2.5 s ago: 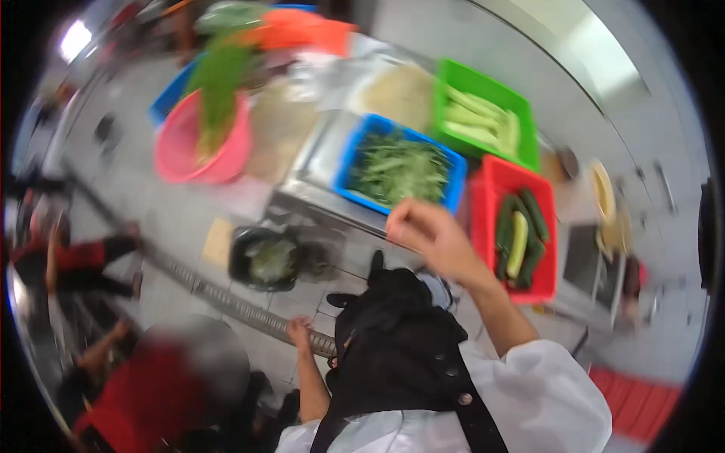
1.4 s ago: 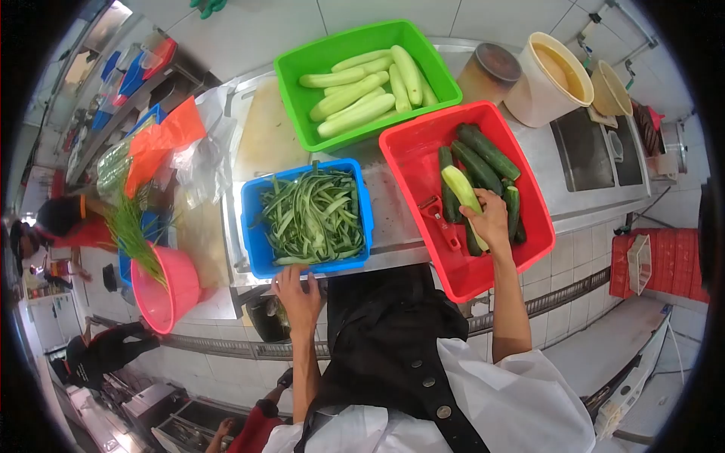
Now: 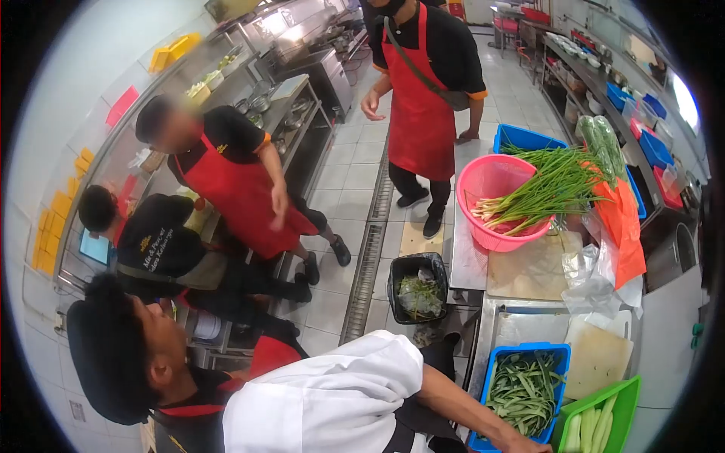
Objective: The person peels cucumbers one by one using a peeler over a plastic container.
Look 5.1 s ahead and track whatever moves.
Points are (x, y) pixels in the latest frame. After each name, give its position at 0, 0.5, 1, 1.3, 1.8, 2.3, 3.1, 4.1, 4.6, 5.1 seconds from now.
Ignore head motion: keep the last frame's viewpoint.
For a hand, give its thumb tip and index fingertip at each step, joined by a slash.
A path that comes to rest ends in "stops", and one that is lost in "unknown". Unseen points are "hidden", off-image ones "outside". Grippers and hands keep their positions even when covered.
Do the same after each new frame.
red vegetable peeler: hidden hidden hidden (562, 452) (546, 410) (540, 405) (532, 395) (542, 406) (542, 412) (556, 385)
slender cucumber: hidden hidden hidden (533, 397) (513, 387) (499, 381) (498, 379) (510, 381) (523, 392) (511, 380)

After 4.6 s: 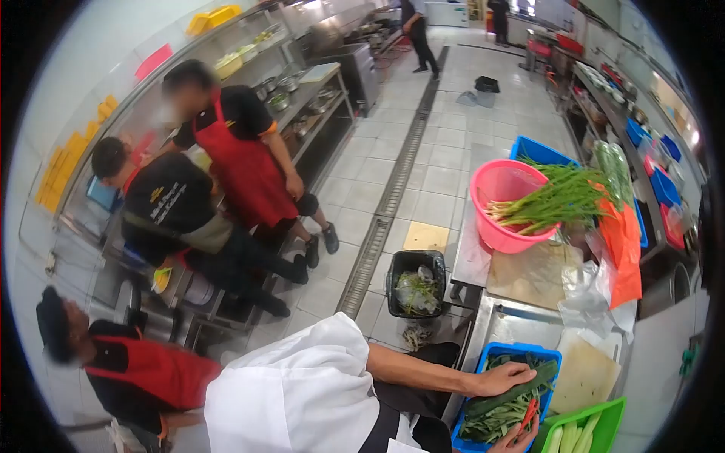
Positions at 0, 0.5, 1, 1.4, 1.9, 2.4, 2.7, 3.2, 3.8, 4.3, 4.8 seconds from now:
red vegetable peeler: (530, 412) (547, 386) (540, 409) (539, 425) (543, 414) (538, 423) (532, 432) (545, 428) (557, 412) (559, 407) (482, 409)
slender cucumber: (513, 390) (502, 375) (512, 382) (514, 399) (513, 393) (510, 398) (510, 403) (523, 408) (516, 400) (530, 395) (542, 350)
left hand: (535, 371)/(527, 386) (523, 354)/(513, 370) (532, 362)/(537, 376) (539, 381)/(537, 397) (535, 378)/(535, 393) (535, 376)/(534, 394) (533, 390)/(524, 401) (544, 389)/(533, 408) (538, 389)/(533, 393) (552, 373)/(544, 393) (556, 320)/(560, 340)
right hand: (522, 422)/(534, 416) (539, 398)/(550, 392) (533, 418)/(543, 408) (532, 432)/(543, 424) (535, 424)/(547, 416) (532, 432)/(543, 422) (526, 438)/(540, 429) (529, 444)/(550, 435) (536, 430)/(560, 418) (538, 426)/(562, 412) (471, 428)/(494, 411)

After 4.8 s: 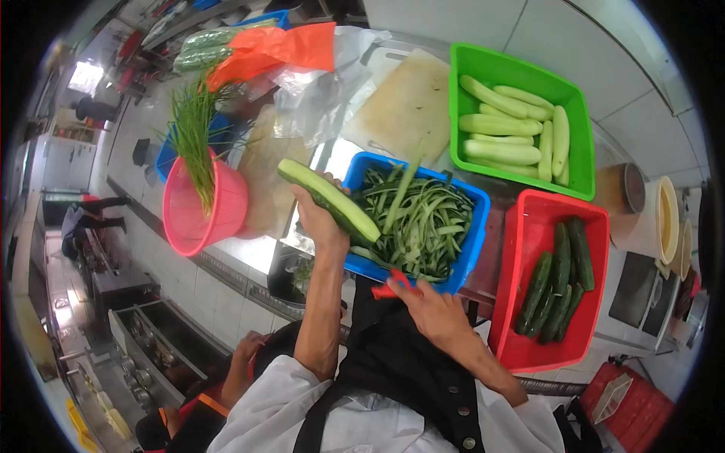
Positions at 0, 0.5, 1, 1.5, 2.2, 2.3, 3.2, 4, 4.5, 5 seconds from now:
red vegetable peeler: (392, 287) (391, 193) (403, 262) (388, 263) (392, 185) (394, 179) (400, 209) (403, 181) (402, 262) (401, 279)
slender cucumber: (330, 202) (389, 236) (343, 206) (337, 205) (372, 225) (372, 220) (363, 212) (387, 228) (345, 210) (339, 208)
left hand: (290, 186)/(323, 172) (372, 209)/(391, 205) (307, 180)/(346, 176) (302, 181)/(338, 179) (358, 197)/(382, 187) (359, 192)/(382, 182) (329, 179)/(369, 183) (355, 195)/(391, 196) (302, 187)/(335, 179) (295, 188)/(324, 183)
right hand: (418, 296)/(398, 272) (418, 231)/(403, 191) (425, 289)/(409, 257) (410, 284)/(392, 256) (417, 214)/(405, 178) (419, 207)/(407, 171) (423, 241)/(409, 204) (427, 213)/(415, 176) (426, 288)/(409, 255) (424, 299)/(408, 272)

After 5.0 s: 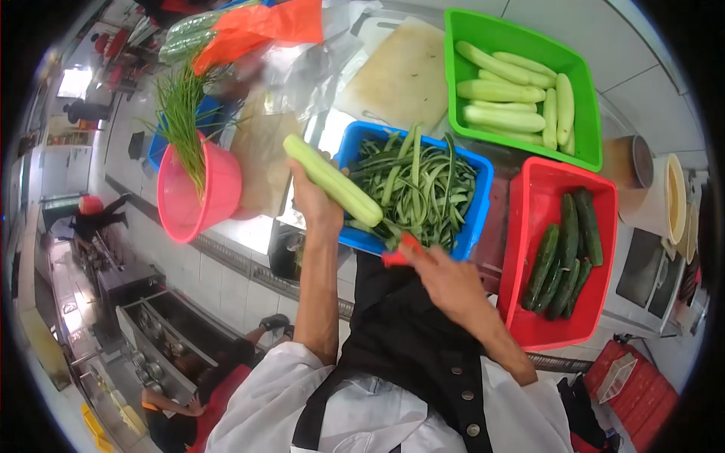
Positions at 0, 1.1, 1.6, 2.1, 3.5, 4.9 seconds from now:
red vegetable peeler: (401, 253) (402, 235) (394, 160) (391, 148) (391, 146) (410, 218)
slender cucumber: (333, 181) (343, 178) (386, 206) (386, 199) (391, 205) (358, 170)
left hand: (285, 163)/(316, 155) (306, 145)/(335, 144) (345, 158)/(380, 157) (350, 153)/(381, 159) (357, 155)/(394, 159) (319, 132)/(339, 138)
right hand: (427, 274)/(409, 245) (427, 257)/(404, 228) (415, 202)/(402, 162) (418, 187)/(402, 143) (418, 184)/(406, 141) (427, 251)/(410, 215)

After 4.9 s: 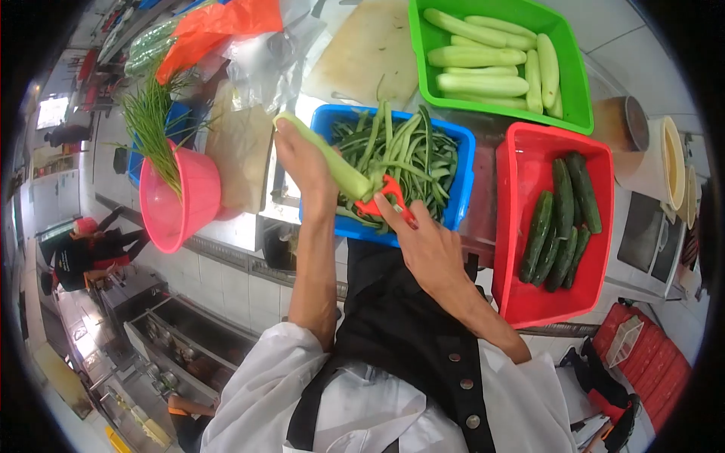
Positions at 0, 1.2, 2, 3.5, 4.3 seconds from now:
red vegetable peeler: (385, 200) (385, 209) (387, 189) (589, 222) (436, 121)
slender cucumber: (325, 157) (322, 158) (337, 165) (526, 209) (526, 209)
thick cucumber: (583, 193) (583, 193) (583, 193) (583, 193) (408, 186)
left hand: (279, 124)/(303, 126) (284, 128)/(300, 130) (306, 122)/(322, 132) (544, 218)/(537, 181) (377, 162)/(415, 157)
right hand: (408, 234)/(384, 198) (407, 238)/(393, 205) (411, 212)/(398, 183) (569, 226)/(585, 224) (442, 136)/(437, 124)

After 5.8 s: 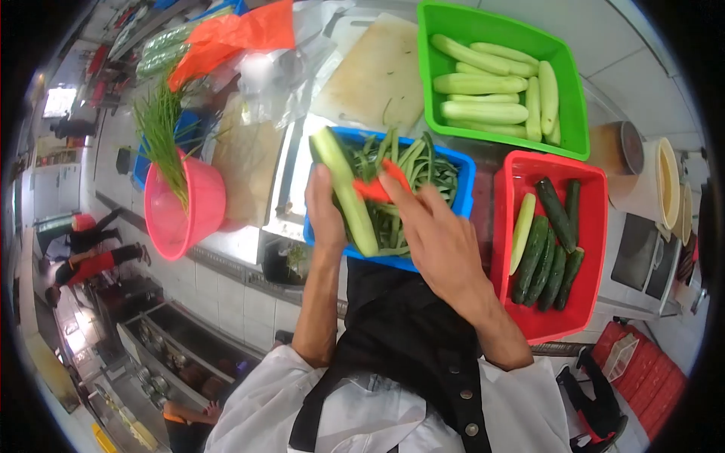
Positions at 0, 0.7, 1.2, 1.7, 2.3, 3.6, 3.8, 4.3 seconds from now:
red vegetable peeler: (382, 185) (389, 167) (385, 276) (379, 231) (374, 249) (380, 274) (364, 171) (379, 239)
thick cucumber: (344, 191) (360, 203) (311, 189) (327, 196) (314, 191) (299, 194) (348, 208) (312, 197)
left hand: (317, 166)/(343, 160) (339, 180)/(363, 171) (269, 176)/(299, 159) (295, 173)/(330, 163) (273, 173)/(308, 153) (251, 185)/(281, 162) (309, 180)/(347, 167) (262, 177)/(300, 163)
right hand: (407, 224)/(391, 177) (414, 210)/(402, 164) (409, 287)/(385, 262) (409, 259)/(381, 228) (401, 271)/(379, 245) (401, 281)/(373, 260) (393, 210)/(376, 166) (408, 266)/(384, 233)

